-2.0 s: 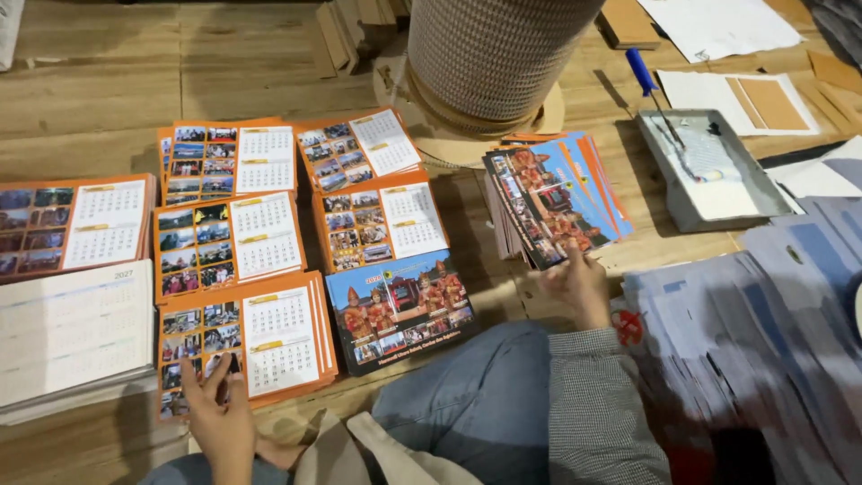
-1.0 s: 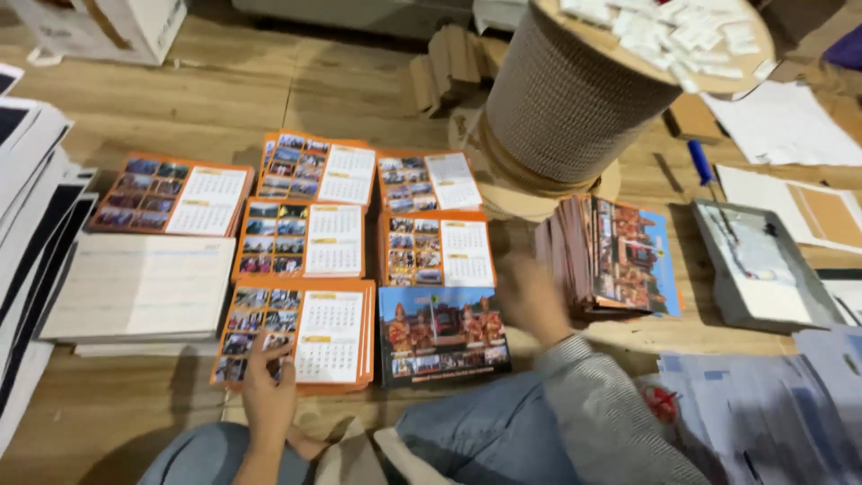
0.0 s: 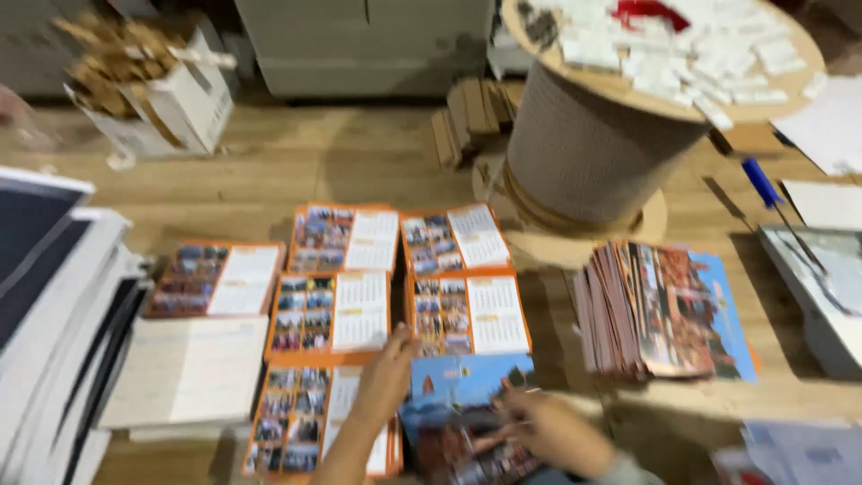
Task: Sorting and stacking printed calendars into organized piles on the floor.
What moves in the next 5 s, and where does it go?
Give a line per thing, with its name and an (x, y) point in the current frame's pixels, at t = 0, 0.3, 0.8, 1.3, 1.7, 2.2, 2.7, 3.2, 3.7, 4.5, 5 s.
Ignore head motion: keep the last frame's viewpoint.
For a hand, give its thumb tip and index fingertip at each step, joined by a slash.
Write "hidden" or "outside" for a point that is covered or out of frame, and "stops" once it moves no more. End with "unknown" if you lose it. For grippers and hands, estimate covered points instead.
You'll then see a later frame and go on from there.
calendar set with blue 2026 cover: (471, 431) (571, 240) (464, 302) (480, 304) (528, 250) (603, 229) (493, 247) (471, 292) stops
orange calendar page: (467, 314) (467, 313) (480, 304) (499, 296) hidden hidden hidden hidden hidden hidden hidden
orange calendar page: (454, 240) (454, 240) (454, 240) (454, 240) (447, 236) (444, 237) (471, 261) hidden hidden hidden hidden
left hand: (402, 364)/(417, 338) (418, 361)/(437, 337) (428, 343)/(437, 346) (446, 318)/(448, 313) (420, 254)/(419, 240) (427, 264)/(431, 266) (465, 299)/(461, 300) (391, 267)/(379, 254) (374, 277)/(369, 275) (324, 483)/(319, 417) (301, 471)/(306, 465)
right hand: (507, 430)/(512, 421) (594, 293)/(604, 277) (471, 338)/(455, 329) (468, 313)/(459, 316) (535, 284)/(541, 274) (592, 265)/(612, 253) (518, 277)/(507, 263) (476, 326)/(465, 318) (475, 329)/(465, 318) (473, 328)/(462, 312) (480, 324)/(467, 310)

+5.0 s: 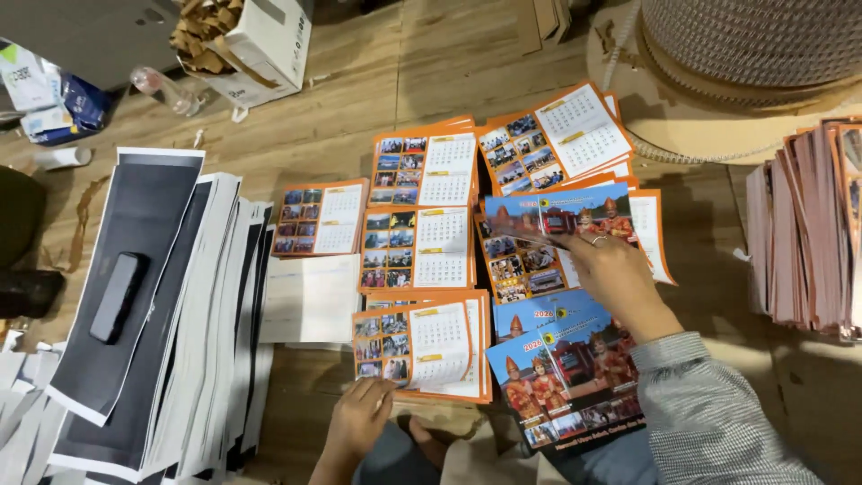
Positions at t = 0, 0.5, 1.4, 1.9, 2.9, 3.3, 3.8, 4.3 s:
calendar set with blue 2026 cover: (559, 221) (424, 358) (547, 219) (555, 220) (567, 205) (475, 239) (484, 292) (501, 290)
orange calendar page: (416, 248) (416, 248) (416, 248) (422, 250) (421, 255) (463, 307) (467, 316) hidden
left hand: (390, 397)/(396, 391) (398, 398)/(393, 403) (478, 279)/(442, 263) (467, 282)/(473, 278) (416, 295)/(423, 263) (473, 336)/(472, 337) (442, 317)/(432, 316) (481, 200)/(442, 189)
right hand: (577, 258)/(559, 242) (434, 406)/(426, 385) (561, 253)/(571, 241) (569, 253)/(580, 234) (587, 241)/(598, 228) (533, 299)/(510, 281) (493, 345)/(486, 316) (506, 337)/(476, 313)

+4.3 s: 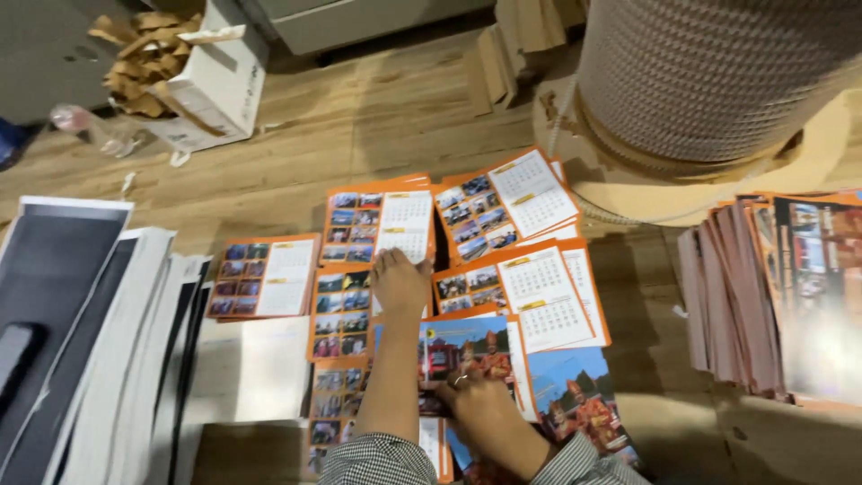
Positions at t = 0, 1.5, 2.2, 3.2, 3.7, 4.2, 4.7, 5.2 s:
calendar set with blue 2026 cover: (451, 357) (398, 435) (383, 452) (401, 437) (403, 437) (407, 441) (406, 440) (407, 406)
orange calendar page: (379, 226) (391, 449) hidden hidden hidden hidden hidden hidden
orange calendar page: (264, 278) (264, 278) (264, 278) (264, 278) (264, 278) (265, 275) (250, 276) (271, 446)
left hand: (429, 260)/(390, 247) outside/(373, 483) outside (299, 304)/(299, 310) (298, 304)/(283, 302) (290, 317)/(291, 310) (267, 295)/(266, 300) outside
right hand: (457, 408)/(426, 383) (430, 471)/(398, 456) outside/(395, 461) outside/(387, 452) outside/(397, 458) outside/(407, 463) outside/(406, 461) (430, 455)/(429, 440)

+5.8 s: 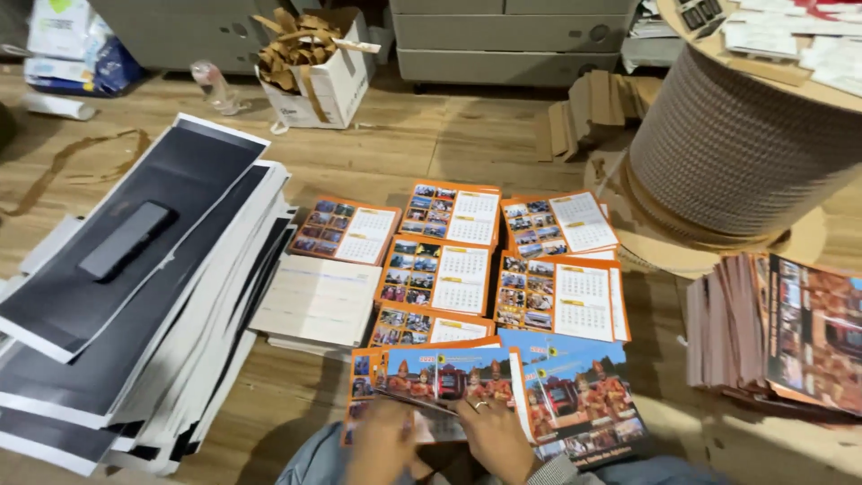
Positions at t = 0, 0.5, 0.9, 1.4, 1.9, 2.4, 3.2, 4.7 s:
calendar set with blue 2026 cover: (447, 384) (437, 390) (434, 395) (436, 396) (433, 395) (435, 392) (427, 366) (454, 388)
white 2027 calendar page: (317, 300) (317, 300) (317, 300) (317, 300) (317, 300) (314, 302) (402, 395) hidden
left hand: (425, 424)/(419, 410) (353, 409)/(335, 393) (352, 406)/(344, 394) (332, 389)/(339, 383) (333, 346)/(340, 339) (323, 329)/(319, 332) (332, 368)/(328, 370) (410, 384)/(391, 350)
right hand: (465, 416)/(453, 406) (465, 424)/(446, 407) (463, 441)/(451, 415) (468, 438)/(450, 418) (471, 436)/(449, 415) (473, 432)/(453, 411) (473, 416)/(459, 394) (528, 387)/(548, 358)

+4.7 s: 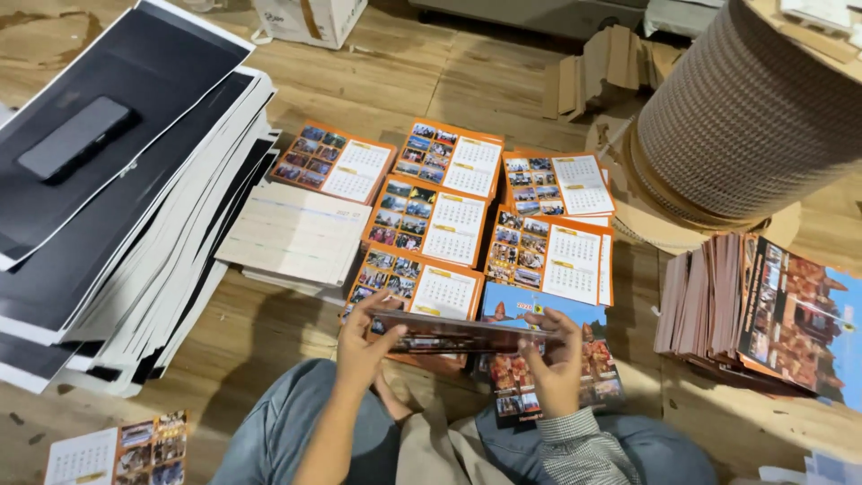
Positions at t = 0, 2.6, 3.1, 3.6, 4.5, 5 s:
calendar set with blue 2026 cover: (461, 333) hidden hidden (786, 318) stops
blue 2026 calendar cover: (555, 366) (555, 366) (555, 366) (559, 371) (543, 335) (684, 275)

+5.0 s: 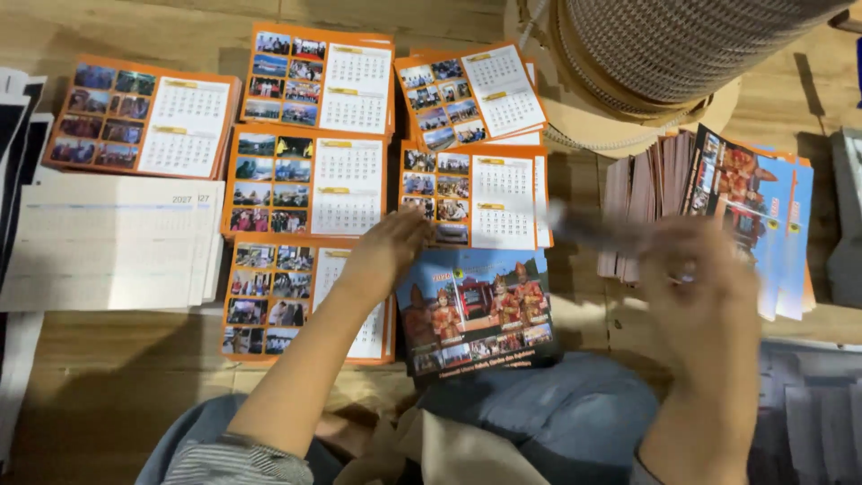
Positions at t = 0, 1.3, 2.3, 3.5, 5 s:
blue 2026 calendar cover: (626, 236) (652, 102) (465, 183) (280, 314) (441, 62)
orange calendar page: (470, 98) (470, 98) (466, 209) hidden hidden
left hand: (419, 248)/(427, 231) (426, 163)/(438, 150) (332, 285)/(323, 250) (242, 345)/(219, 346) (288, 144)/(297, 108)
right hand: (646, 255)/(653, 239) (640, 185)/(662, 175) (488, 220)/(477, 196) (296, 362)/(291, 335) (452, 130)/(469, 126)

